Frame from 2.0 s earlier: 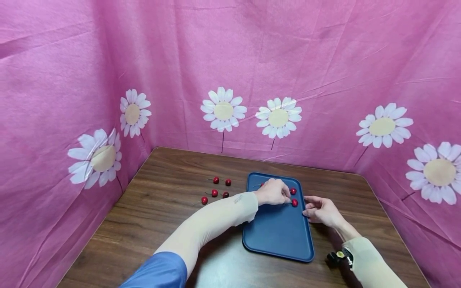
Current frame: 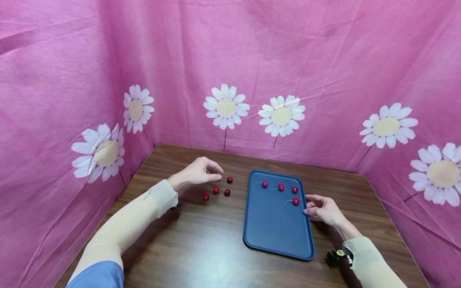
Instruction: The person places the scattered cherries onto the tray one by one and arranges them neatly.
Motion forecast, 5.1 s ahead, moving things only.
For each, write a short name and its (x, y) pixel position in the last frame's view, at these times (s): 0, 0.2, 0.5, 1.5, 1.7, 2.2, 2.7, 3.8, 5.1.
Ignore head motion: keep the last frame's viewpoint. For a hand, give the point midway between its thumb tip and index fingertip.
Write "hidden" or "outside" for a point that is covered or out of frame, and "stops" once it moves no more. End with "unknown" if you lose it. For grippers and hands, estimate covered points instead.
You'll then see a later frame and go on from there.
red cherry with stem: (206, 197) (206, 197) (206, 197) (207, 197) (208, 195) (216, 189) (237, 184) (274, 188) (283, 200)
left hand: (226, 178) (217, 187) (207, 200) (205, 199) (206, 198) (216, 192) (238, 186) (276, 190) (285, 204)

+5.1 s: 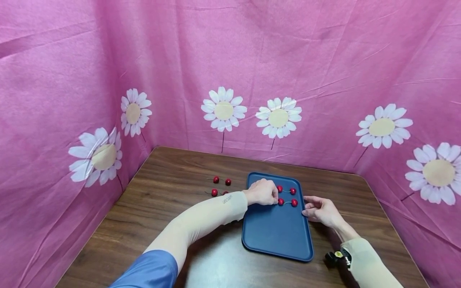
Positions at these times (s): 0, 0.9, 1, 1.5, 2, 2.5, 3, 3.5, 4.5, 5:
left hand: (283, 205) (283, 204) (283, 201) (274, 195) (254, 192) (225, 187) (213, 193) (215, 196) (216, 193) (219, 189)

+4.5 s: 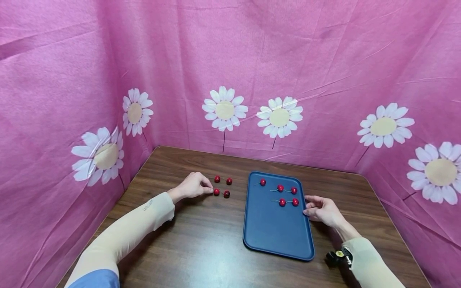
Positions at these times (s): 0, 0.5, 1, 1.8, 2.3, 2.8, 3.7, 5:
red cherry with stem: (217, 192) (219, 188) (231, 186) (258, 190) (266, 194) (266, 198) stops
left hand: (217, 193) (220, 188) (232, 187) (259, 191) (268, 195) (268, 199) (265, 201) (267, 188)

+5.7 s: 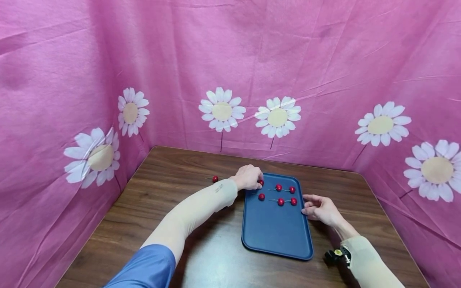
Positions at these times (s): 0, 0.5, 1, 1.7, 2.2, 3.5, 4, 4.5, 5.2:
red cherry with stem: (215, 179) (215, 179) (215, 179) (215, 179) (215, 179) (221, 178) (239, 182) (266, 191) (291, 216)
left hand: (268, 186) (268, 187) (257, 174) (219, 178) (217, 181) (222, 180) (240, 184) (269, 194) (296, 218)

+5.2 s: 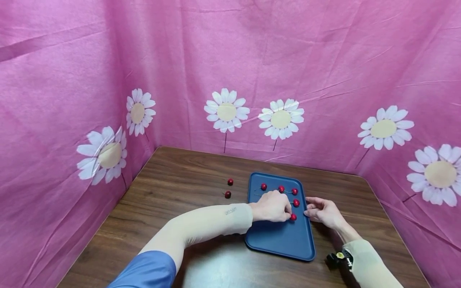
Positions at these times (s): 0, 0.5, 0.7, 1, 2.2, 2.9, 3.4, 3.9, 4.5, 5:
dark red cherry with stem: (228, 194) (228, 194) (228, 194) (228, 194) (228, 194) (228, 194) (228, 195) (230, 195) (237, 189) (257, 197)
left hand: (298, 219) (297, 221) (300, 222) (301, 223) (255, 181) (229, 192) (231, 197) (232, 197) (239, 193) (260, 201)

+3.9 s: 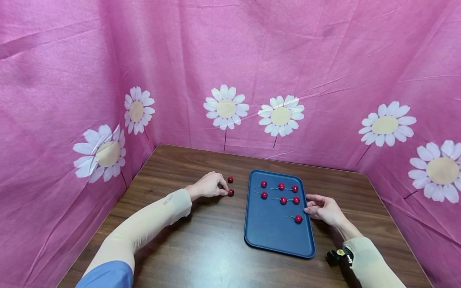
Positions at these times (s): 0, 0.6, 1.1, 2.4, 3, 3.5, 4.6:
dark red cherry with stem: (230, 193) (237, 187) (257, 195) (283, 218) stops
left hand: (232, 194) (239, 191) (259, 199) (286, 222) (286, 220) (283, 214) (233, 176)

